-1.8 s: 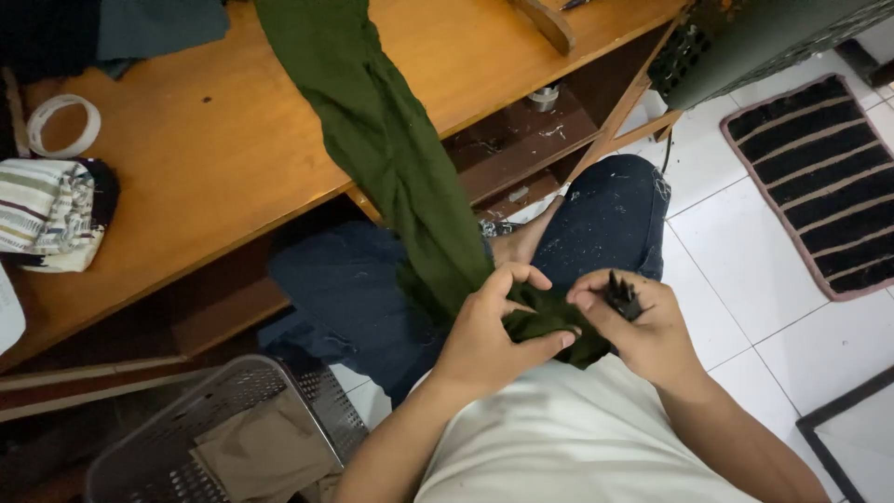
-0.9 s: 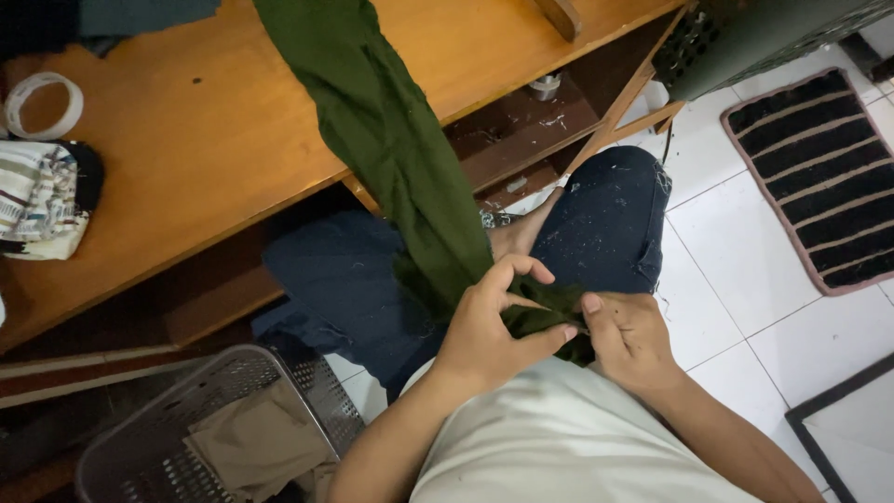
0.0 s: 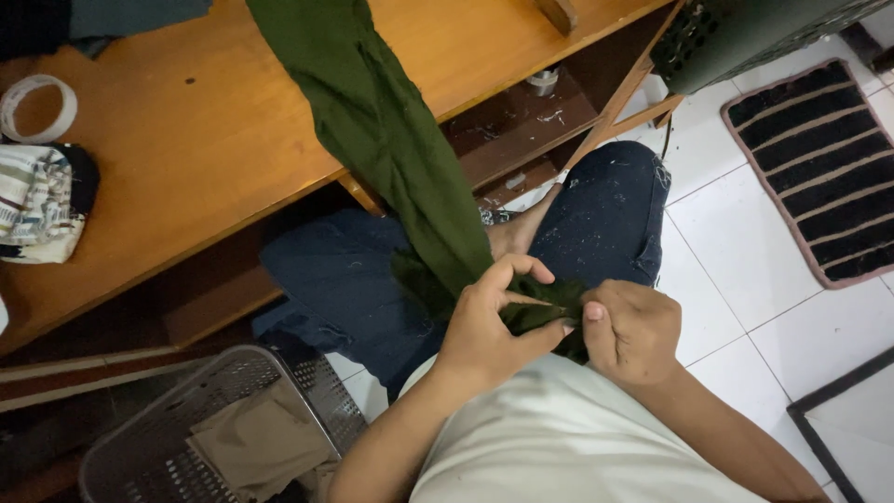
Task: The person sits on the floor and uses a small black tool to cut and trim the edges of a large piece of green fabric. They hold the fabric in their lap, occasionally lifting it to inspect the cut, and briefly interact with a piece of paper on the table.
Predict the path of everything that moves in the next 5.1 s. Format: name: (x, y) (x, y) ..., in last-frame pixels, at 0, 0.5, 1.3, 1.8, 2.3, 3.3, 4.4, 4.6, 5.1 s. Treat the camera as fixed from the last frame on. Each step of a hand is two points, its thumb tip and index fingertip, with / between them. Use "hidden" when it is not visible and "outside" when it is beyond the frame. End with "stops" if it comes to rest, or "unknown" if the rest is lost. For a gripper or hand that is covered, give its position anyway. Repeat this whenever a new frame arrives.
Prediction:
green fabric: (394, 156) (394, 156) (396, 159) (398, 158) (413, 148) (405, 133) (399, 146) stops
small black thread snips: hidden (583, 315) (581, 315) hidden hidden (621, 331) (582, 316) (579, 316) (617, 320)
left hand: (563, 324)/(552, 284) (564, 326)/(555, 283) (570, 325)/(559, 285) (571, 325)/(558, 285) (571, 324)/(557, 285) (520, 269)/(550, 293) (567, 323)/(567, 310) (568, 322)/(566, 311) (572, 315)/(569, 305)
right hand: (596, 295)/(586, 323) (608, 283)/(594, 329) (598, 278)/(606, 338) (596, 277)/(605, 341) (594, 276)/(601, 336) (571, 328)/(578, 346) (600, 313)/(591, 334) (598, 314)/(591, 333) (616, 348)/(574, 310)

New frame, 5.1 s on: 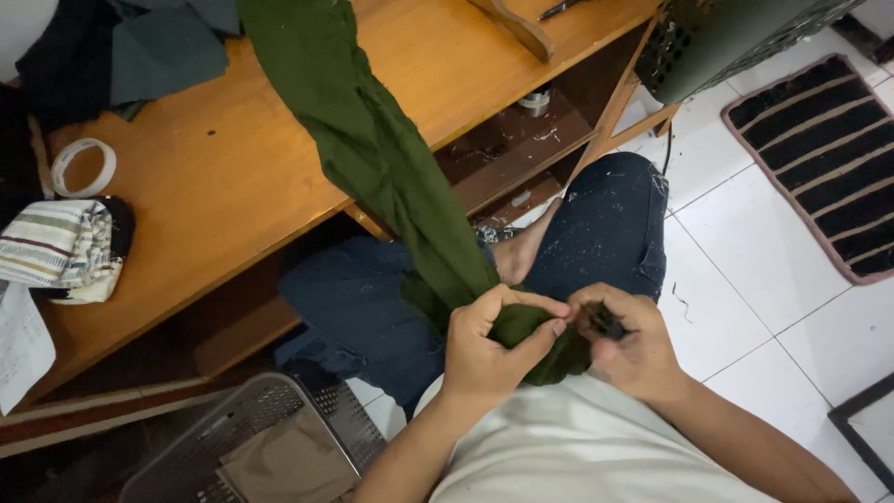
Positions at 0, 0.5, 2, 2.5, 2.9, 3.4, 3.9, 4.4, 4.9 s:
small black thread snips: (605, 323) (619, 329) (576, 326) (575, 333) (576, 336) (574, 339) (572, 339) (567, 337) (578, 333)
left hand: (560, 320)/(555, 311) (541, 299)/(524, 326) (562, 324)/(513, 347) (564, 327)/(517, 345) (564, 328)/(519, 344) (563, 330)/(517, 344) (566, 335)/(521, 344) (570, 334)/(525, 343) (569, 333)/(523, 336)
right hand: (602, 349)/(568, 317) (570, 332)/(572, 330) (586, 293)/(603, 355) (579, 292)/(615, 352) (576, 296)/(609, 351) (573, 293)/(607, 353) (570, 298)/(600, 354) (565, 300)/(597, 356) (586, 285)/(566, 332)

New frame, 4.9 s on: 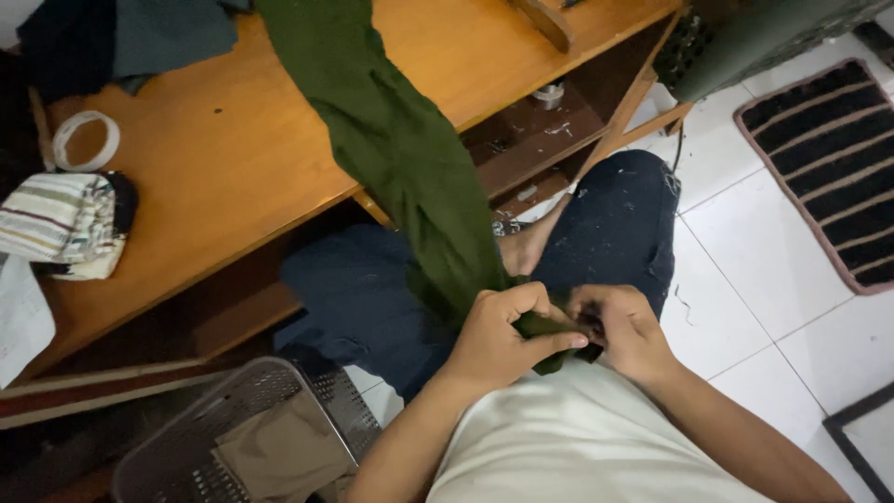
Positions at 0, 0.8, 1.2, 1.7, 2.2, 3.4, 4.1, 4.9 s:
small black thread snips: (591, 331) (515, 291) (539, 293) (534, 287) (535, 288) stops
white paper note: (20, 316) outside (10, 328) (158, 199) (185, 200) (183, 196) stops
left hand: (584, 331)/(537, 332) (65, 348)/(15, 318) (86, 386)/(81, 341) (279, 228)/(234, 208) (102, 318)/(99, 292) (201, 245)/(173, 214) (201, 246)/(193, 228) (202, 247)/(194, 235)
right hand: (603, 283)/(578, 330) (491, 304)/(488, 298) (514, 301)/(514, 292) (508, 297)/(503, 289) (507, 298)/(504, 291) stops

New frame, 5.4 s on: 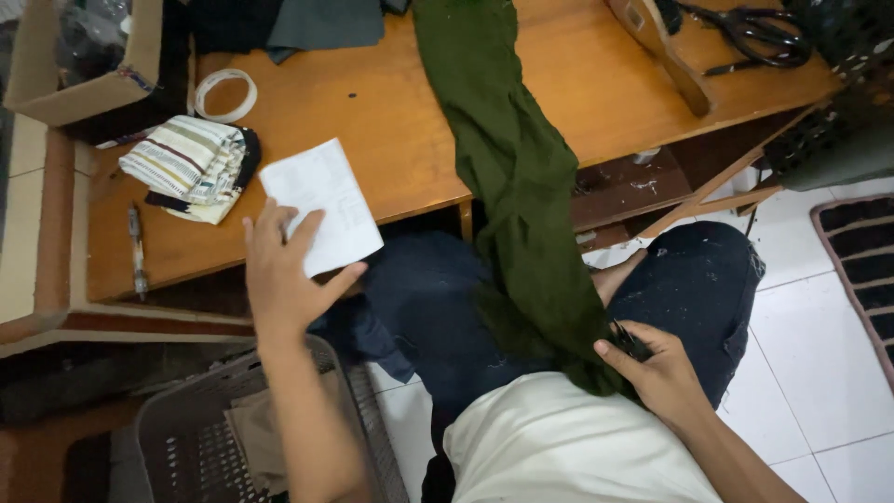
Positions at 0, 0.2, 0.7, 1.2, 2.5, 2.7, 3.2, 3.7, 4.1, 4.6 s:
green fabric: (520, 189) (522, 190) (522, 189) (522, 187) (552, 187) (533, 181) (524, 187) (547, 182) (548, 192) (543, 205)
small black thread snips: (627, 341) (625, 347) (627, 345) (625, 343) (713, 399) (709, 406) (702, 413) (736, 399) (689, 399) (681, 405)
white paper note: (321, 207) (275, 253) (252, 272) (186, 275) (230, 248) stops
left hand: (361, 264)/(321, 217) (297, 285)/(269, 242) (231, 287)/(224, 248) (231, 251)/(217, 226) (637, 343)/(626, 303) (603, 295)/(594, 254) (640, 368)/(608, 331) (671, 368)/(634, 345) (674, 373)/(628, 355) (672, 379)/(630, 358)
right hand: (598, 343)/(590, 334) (594, 350)/(586, 343) (597, 346)/(586, 336) (594, 346)/(587, 344) (667, 399)/(686, 415) (661, 408)/(689, 429) (657, 415)/(677, 426) (776, 377)/(684, 377) (697, 367)/(657, 417) (685, 376)/(651, 422)

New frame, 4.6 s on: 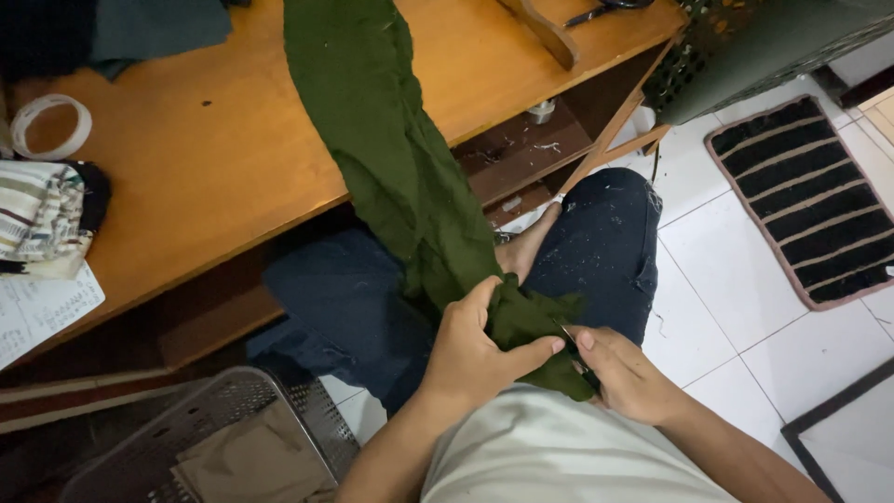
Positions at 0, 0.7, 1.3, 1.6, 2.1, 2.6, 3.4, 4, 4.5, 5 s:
green fabric: (412, 189) (411, 195) (412, 200) (414, 200) (416, 196) (410, 197) (401, 212) (405, 198) stops
small black thread snips: (581, 358) (575, 350) (575, 352) (576, 353) (577, 351) (589, 341) (613, 341) (614, 347) stops
left hand: (560, 338)/(522, 326) (561, 344)/(522, 332) (563, 353)/(521, 338) (567, 353)/(529, 336) (560, 360)/(542, 315) (571, 348)/(522, 338) (502, 302)/(497, 295) (476, 319)/(445, 318) (525, 331)/(476, 302) (539, 344)/(486, 311)
right hand: (578, 330)/(560, 380) (578, 331)/(585, 386) (578, 335)/(581, 385) (577, 334)/(584, 380) (584, 331)/(580, 390) (576, 359)/(557, 337) (579, 345)/(579, 343) (582, 351)/(582, 353) (578, 351)/(580, 350) (577, 358)/(579, 355)

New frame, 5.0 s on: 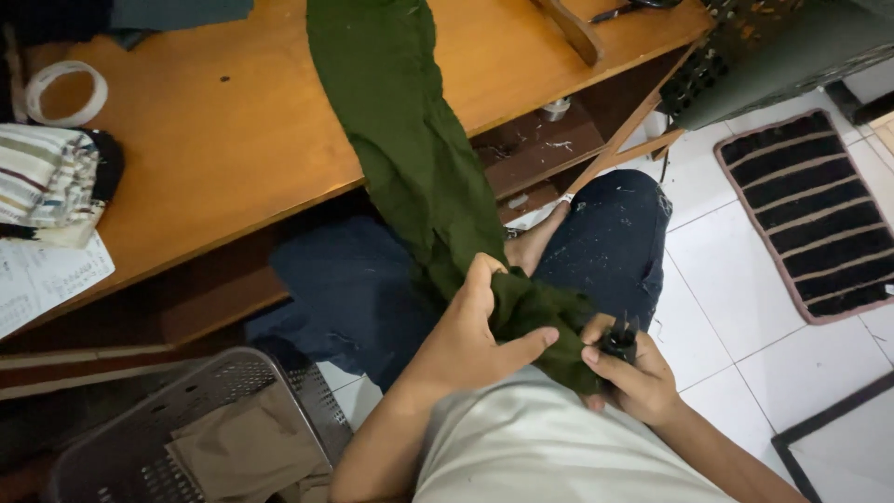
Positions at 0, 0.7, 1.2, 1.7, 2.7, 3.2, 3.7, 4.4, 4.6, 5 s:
small black thread snips: (617, 342) (581, 349) (578, 350) (581, 350) (602, 330) (627, 347) (656, 348) (621, 345) (615, 340) (612, 334)
left hand: (552, 334)/(500, 299) (561, 342)/(529, 307) (563, 343)/(534, 306) (563, 343)/(532, 306) (575, 343)/(542, 306) (550, 305)/(525, 311) (502, 309)/(506, 317) (520, 277)/(527, 296) (537, 282)/(546, 296) (571, 324)/(531, 298)
right hand: (585, 352)/(586, 349) (587, 333)/(586, 374) (581, 336)/(573, 381) (584, 331)/(578, 377) (629, 340)/(572, 322) (589, 339)/(587, 342) (616, 341)/(610, 346) (590, 342)/(588, 348) (585, 339)/(586, 343) (582, 335)/(586, 341)

